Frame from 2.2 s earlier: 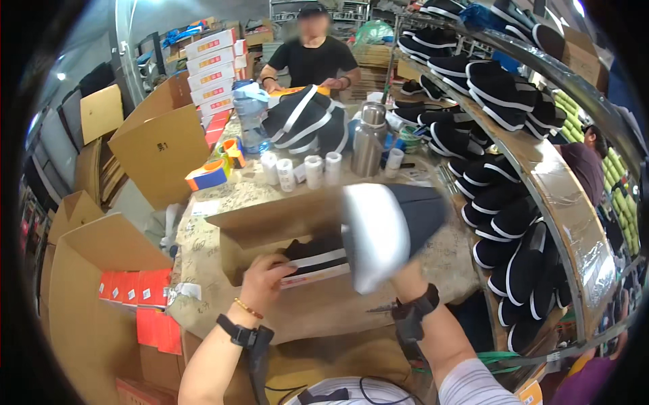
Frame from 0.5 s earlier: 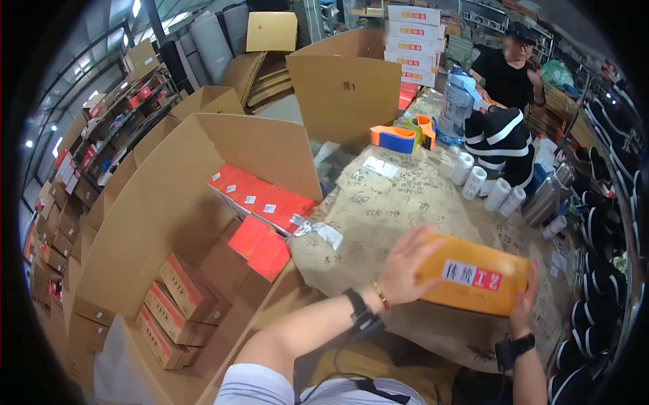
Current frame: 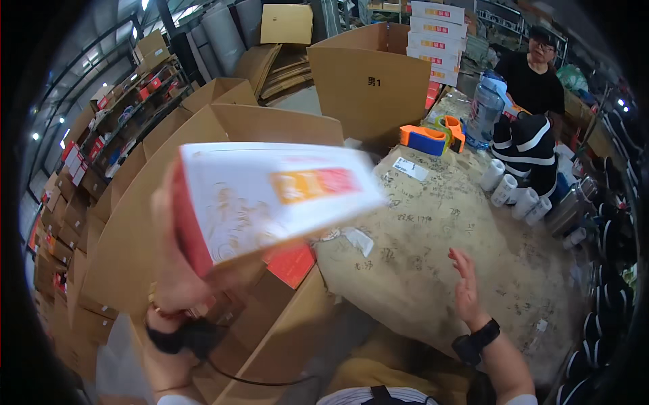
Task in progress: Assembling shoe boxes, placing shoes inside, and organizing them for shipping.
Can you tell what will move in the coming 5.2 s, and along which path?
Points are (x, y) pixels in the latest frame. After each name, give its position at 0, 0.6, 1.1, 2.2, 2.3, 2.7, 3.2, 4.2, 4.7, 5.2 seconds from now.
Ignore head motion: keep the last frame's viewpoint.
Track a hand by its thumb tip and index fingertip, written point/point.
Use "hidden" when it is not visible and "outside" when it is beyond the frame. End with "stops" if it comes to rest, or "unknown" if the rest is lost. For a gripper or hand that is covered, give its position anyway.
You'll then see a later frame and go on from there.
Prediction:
orange, white and red shoe box: (274, 202) (235, 231) (246, 221) stops
roll of white labels: (492, 175) (492, 175) (495, 173) (411, 304) (409, 308) (392, 318) (392, 287) (395, 288) (401, 300) (422, 273)
small white sticker label: hidden hidden hidden hidden hidden hidden hidden hidden (381, 301) (331, 259)
left hand: (254, 272)/(187, 160) (246, 236)/(228, 212) (348, 267)/(362, 229) (406, 303)/(413, 289) (404, 304)/(413, 286) (397, 310)/(401, 300) (385, 309)/(378, 313) (384, 301)/(379, 271) (384, 304)/(386, 292) (324, 256)/(321, 253)
right hand: (464, 280)/(457, 251) (410, 284)/(413, 264) (498, 172)/(502, 168) (417, 318)/(420, 308) (414, 321)/(415, 311) (402, 328)/(403, 322) (400, 297)/(400, 293) (416, 305)/(410, 296) (417, 310)/(415, 303) (432, 281)/(427, 278)

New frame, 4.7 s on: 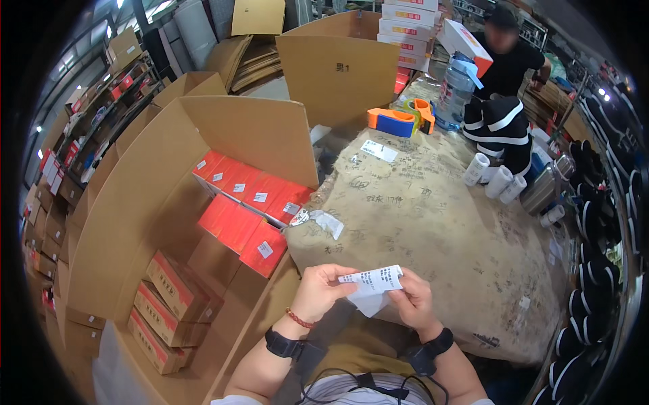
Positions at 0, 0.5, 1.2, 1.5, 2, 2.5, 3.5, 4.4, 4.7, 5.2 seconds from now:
roll of white labels: (373, 280) (392, 253) (351, 261) (348, 269) (377, 253) (379, 254) (406, 251) (417, 172) (454, 155) (461, 157)
small white sticker label: (352, 281) (300, 243) (236, 236) stops
small white sticker label: hidden hidden hidden (336, 266) (210, 222) (216, 222) stops
white label backing paper scrap: hidden hidden hidden hidden hidden hidden (400, 272) (479, 269) (464, 287) (462, 238)
left hand: (356, 285)/(357, 273) (294, 241)/(290, 239) (331, 261)/(336, 240) (335, 270)/(334, 262) (204, 225)/(210, 225) (219, 233)/(206, 218) (398, 256)/(402, 243) (400, 160)/(398, 160) (448, 158)/(448, 155) (451, 244)/(455, 234)
right hand: (390, 289)/(387, 282) (404, 261)/(398, 258) (368, 269)/(367, 264) (355, 277)/(358, 274) (397, 253)/(391, 255) (394, 257)/(390, 255) (406, 256)/(419, 240) (486, 256)/(491, 256) (471, 281)/(473, 272) (481, 225)/(485, 219)

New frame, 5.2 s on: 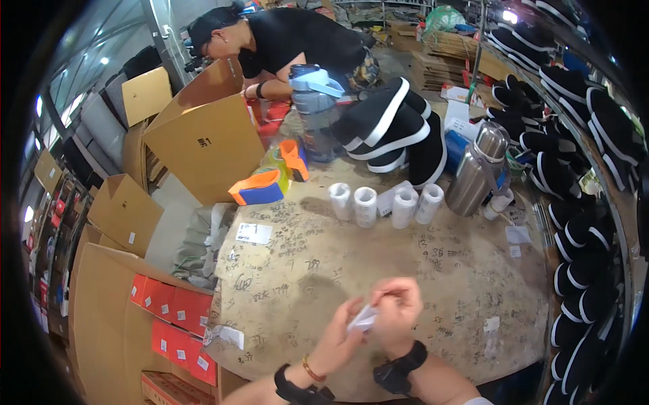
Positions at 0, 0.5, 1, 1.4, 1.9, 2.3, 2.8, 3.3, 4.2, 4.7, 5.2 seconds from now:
white label backing paper scrap: (363, 318) (294, 272) hidden hidden hidden hidden hidden hidden hidden hidden hidden
left hand: (355, 325)/(360, 306) (251, 323)/(238, 300) (272, 327)/(256, 308) (273, 324)/(256, 301) (274, 307)/(258, 290) (359, 343)/(353, 314) (356, 339)/(348, 309) (341, 325)/(340, 301) (331, 313)/(333, 292) (325, 314)/(328, 295) (335, 325)/(340, 307)
right hand: (384, 294)/(383, 290) (285, 276)/(275, 268) (200, 254)/(198, 218) (292, 309)/(283, 297) (475, 388)/(477, 381) outside unknown

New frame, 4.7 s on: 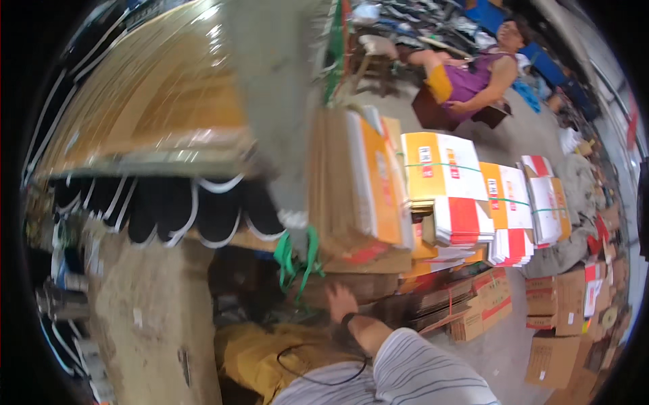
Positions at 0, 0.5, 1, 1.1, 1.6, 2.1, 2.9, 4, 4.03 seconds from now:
stack of flat brown shoe boxes: (345, 289) (325, 305) (305, 293) (320, 284) (414, 314) (67, 278) (150, 386) (160, 371) (160, 371)
brown shoe box with red stripe: hidden hidden hidden hidden hidden (76, 257) (151, 381) (158, 369) (158, 369)
left hand: outside outside outside outside/(156, 403) outside/(227, 401) outside outside outside outside
right hand: (333, 301)/(327, 286) (330, 313)/(330, 311) (332, 309)/(332, 303) (367, 305)/(365, 297) (518, 324)/(507, 296) (171, 376)/(146, 339) (142, 352)/(139, 330) (392, 371)/(389, 365) (397, 373)/(393, 367)

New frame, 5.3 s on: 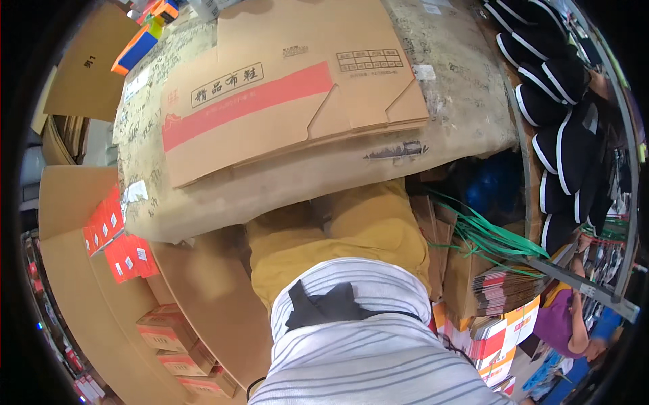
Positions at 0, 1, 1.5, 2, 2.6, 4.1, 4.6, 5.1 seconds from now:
left hand: (288, 350)/(288, 339) (289, 366)/(288, 350) (272, 370)/(288, 341) (278, 368)/(279, 345) (271, 387)/(288, 353) (288, 326)/(275, 313) (298, 324)/(296, 307) (289, 337)/(287, 321)
right hand: (401, 329)/(397, 310) (443, 328)/(439, 323) (360, 292)/(355, 289) (353, 283)/(351, 286) (361, 295)/(357, 290) (348, 235)/(339, 230) (319, 296)/(316, 292) (329, 289)/(330, 286)

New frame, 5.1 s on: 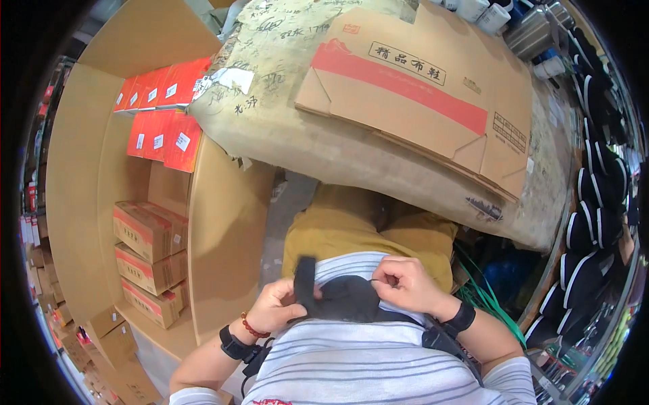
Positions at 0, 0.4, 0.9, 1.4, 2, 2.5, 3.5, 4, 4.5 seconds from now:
brown shoe box with red stripe: (421, 93) (421, 93) (421, 93) (421, 93) (421, 93) (421, 93) (421, 93) (416, 94) (451, 74)
left hand: (309, 313)/(317, 297) (319, 309)/(334, 284) (313, 302)/(320, 280) (318, 298)/(312, 295) (317, 294)/(313, 291) (298, 327)/(286, 319) (334, 100)/(315, 60) (440, 124)/(375, 2) outside
right hand: (376, 288)/(376, 285) (368, 284)/(365, 278) (367, 278)/(366, 272) (364, 291)/(367, 288) (367, 288)/(364, 283) (375, 276)/(380, 272) (483, 178)/(514, 158) (499, 192)/(527, 159) (540, 87)/(535, 70)

